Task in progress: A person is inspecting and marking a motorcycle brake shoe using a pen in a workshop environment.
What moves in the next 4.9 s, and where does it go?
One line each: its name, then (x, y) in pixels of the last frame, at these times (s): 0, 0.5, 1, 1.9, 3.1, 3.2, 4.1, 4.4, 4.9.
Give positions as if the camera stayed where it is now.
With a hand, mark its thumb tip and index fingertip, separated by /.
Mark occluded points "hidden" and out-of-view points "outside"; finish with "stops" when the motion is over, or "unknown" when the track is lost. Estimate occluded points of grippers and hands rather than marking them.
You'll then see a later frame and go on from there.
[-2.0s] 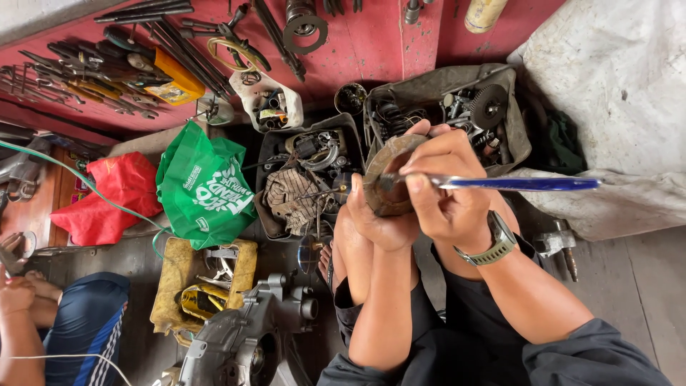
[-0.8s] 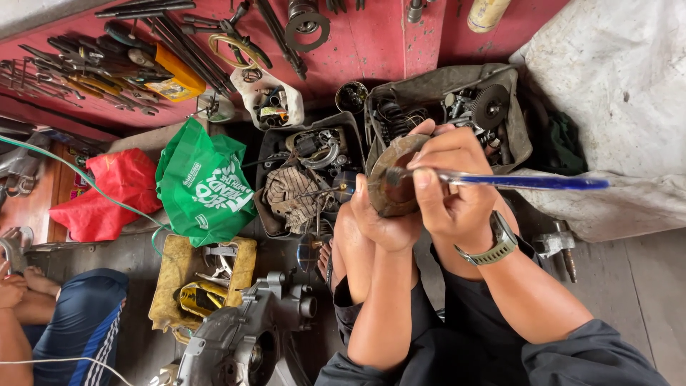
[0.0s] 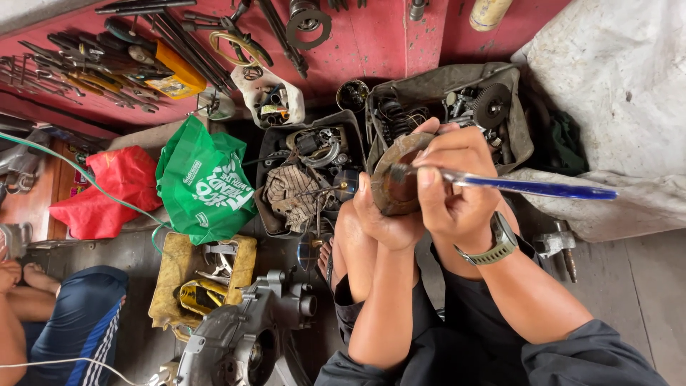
blue-handled toothbrush: (504, 186) (497, 179) (477, 210) (480, 210) (474, 212) (476, 215) (460, 223) (462, 224) (465, 219)
left hand: (367, 174)/(424, 126) (366, 182)/(431, 120) (360, 181)/(427, 128) (362, 180)/(428, 128) (358, 177)/(426, 124) (360, 177)/(429, 125) (354, 176)/(415, 129) (350, 183)/(407, 138) (351, 182)/(413, 136)
right hand: (424, 165)/(416, 164) (412, 172)/(411, 168) (404, 179)/(410, 180) (415, 173)/(416, 171) (413, 173)/(410, 172) (416, 171)/(413, 173) (388, 203)/(389, 199) (389, 203)/(393, 201) (393, 198)/(400, 200)

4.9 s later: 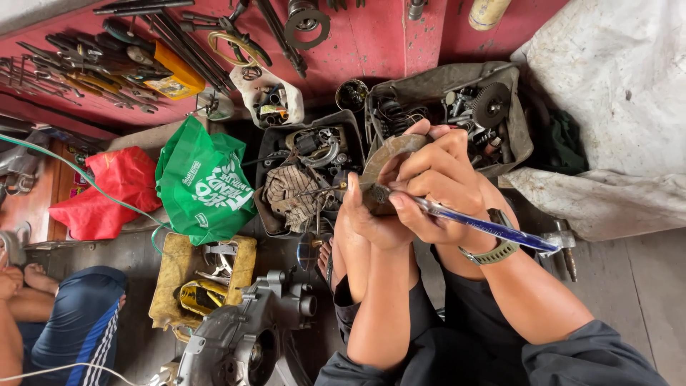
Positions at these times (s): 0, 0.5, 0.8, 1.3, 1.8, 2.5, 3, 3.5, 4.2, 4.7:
left hand: (350, 182)/(412, 136) (356, 183)/(420, 132) (354, 181)/(421, 131) (354, 186)/(417, 134) (355, 179)/(423, 128) (356, 177)/(418, 123) (348, 180)/(416, 129) (355, 183)/(428, 131) (364, 173)/(434, 128) (362, 171)/(429, 127)
right hand: (392, 198)/(399, 200) (395, 194)/(395, 190) (396, 191)/(394, 183) (401, 192)/(397, 185) (399, 189)/(397, 180) (390, 199)/(388, 190) (390, 199)/(389, 188) (402, 185)/(401, 171) (405, 177)/(407, 166) (404, 178)/(403, 166)

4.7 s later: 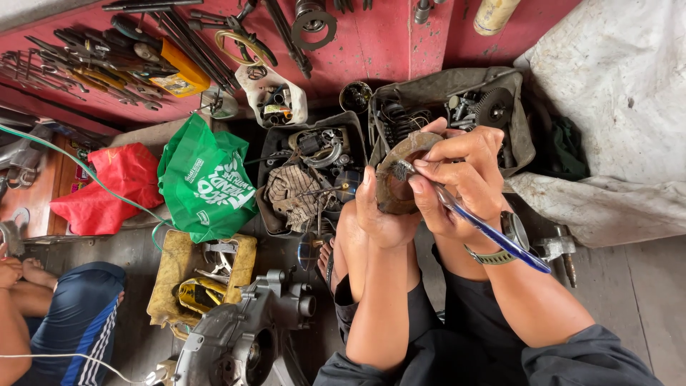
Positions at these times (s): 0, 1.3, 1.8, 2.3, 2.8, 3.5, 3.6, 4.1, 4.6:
blue-handled toothbrush: (473, 220) (467, 226) (461, 233) (460, 239) (462, 229) (462, 233) stops
left hand: (368, 171)/(436, 128) (381, 176)/(451, 120) (362, 172)/(434, 131) (360, 173)/(435, 132) (365, 173)/(431, 131) (359, 172)/(433, 129) (355, 170)/(426, 132) (348, 159)/(421, 124) (358, 157)/(432, 129)
right hand: (410, 179)/(410, 167) (405, 187)/(405, 176) (399, 195)/(399, 186) (392, 198)/(395, 189) (405, 185)/(403, 175) (393, 196)/(394, 192) (389, 198)/(388, 193) (386, 197)/(388, 195) (393, 198)/(394, 194)

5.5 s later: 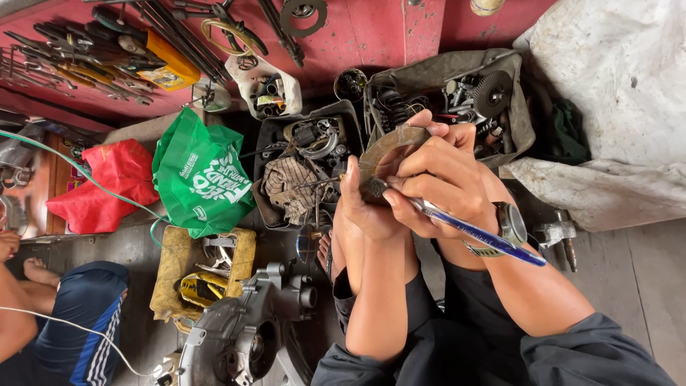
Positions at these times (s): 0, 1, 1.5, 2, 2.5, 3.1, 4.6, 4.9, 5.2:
blue-handled toothbrush: (459, 224) (465, 227) (464, 227) (468, 227) (467, 226) (469, 221) (502, 184) (504, 181) (515, 177)
left hand: (349, 164)/(414, 131) (352, 170)/(402, 142) (351, 169)/(424, 128) (353, 176)/(427, 130) (377, 181)/(429, 122) (363, 171)/(423, 120) (369, 174)/(439, 129) (368, 173)/(437, 127) (373, 169)/(440, 120)
right hand: (386, 191)/(390, 191) (388, 192)/(401, 199) (387, 190)/(400, 200) (390, 196)/(404, 203) (392, 195)/(392, 192) (386, 200)/(385, 190) (404, 183)/(397, 175) (405, 179)/(395, 175) (417, 170)/(404, 165)

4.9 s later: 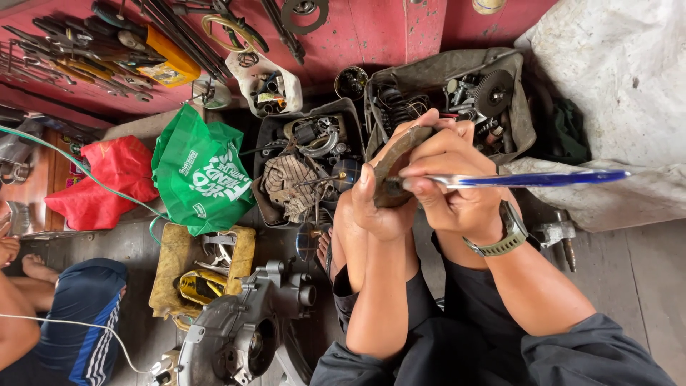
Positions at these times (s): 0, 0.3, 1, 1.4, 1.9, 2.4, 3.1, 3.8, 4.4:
blue-handled toothbrush: (508, 180) (519, 177) (523, 175) (526, 172) (517, 190) (515, 213) (513, 224) (534, 194) (541, 180)
left hand: (370, 171)/(440, 125) (375, 168)/(443, 118) (380, 169)/(446, 118) (380, 166)/(444, 117) (380, 164)/(439, 113) (382, 164)/(437, 122) (384, 163)/(437, 123) (386, 160)/(438, 124) (387, 169)/(439, 120)
right hand: (407, 178)/(397, 174) (420, 169)/(407, 164) (422, 173)/(414, 162) (429, 167)/(419, 154) (415, 175)/(411, 157) (416, 179)/(408, 162) (415, 180)/(409, 168) (429, 167)/(420, 155) (424, 172)/(418, 169)

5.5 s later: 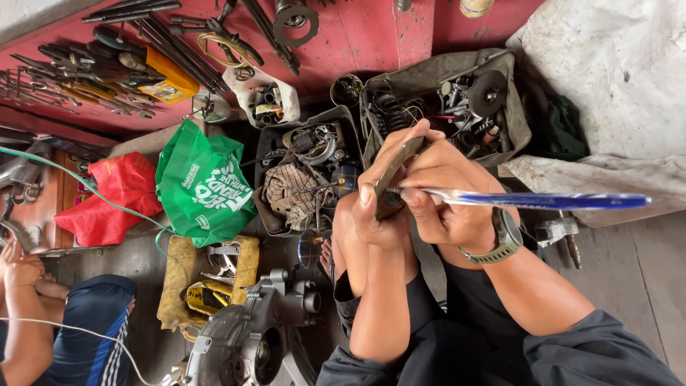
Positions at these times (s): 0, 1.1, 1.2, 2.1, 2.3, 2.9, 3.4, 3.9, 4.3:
blue-handled toothbrush: (519, 199) (527, 200) (525, 204) (514, 200) (509, 206) (506, 202) (503, 193) (516, 186) (500, 186)
right hand: (407, 188)/(400, 184) (415, 177)/(403, 174) (418, 181)/(403, 178) (404, 185)/(395, 187) (400, 195)/(396, 196) (403, 195)/(395, 196) (399, 189)/(396, 196) (409, 182)/(400, 180) (395, 189)/(392, 192)

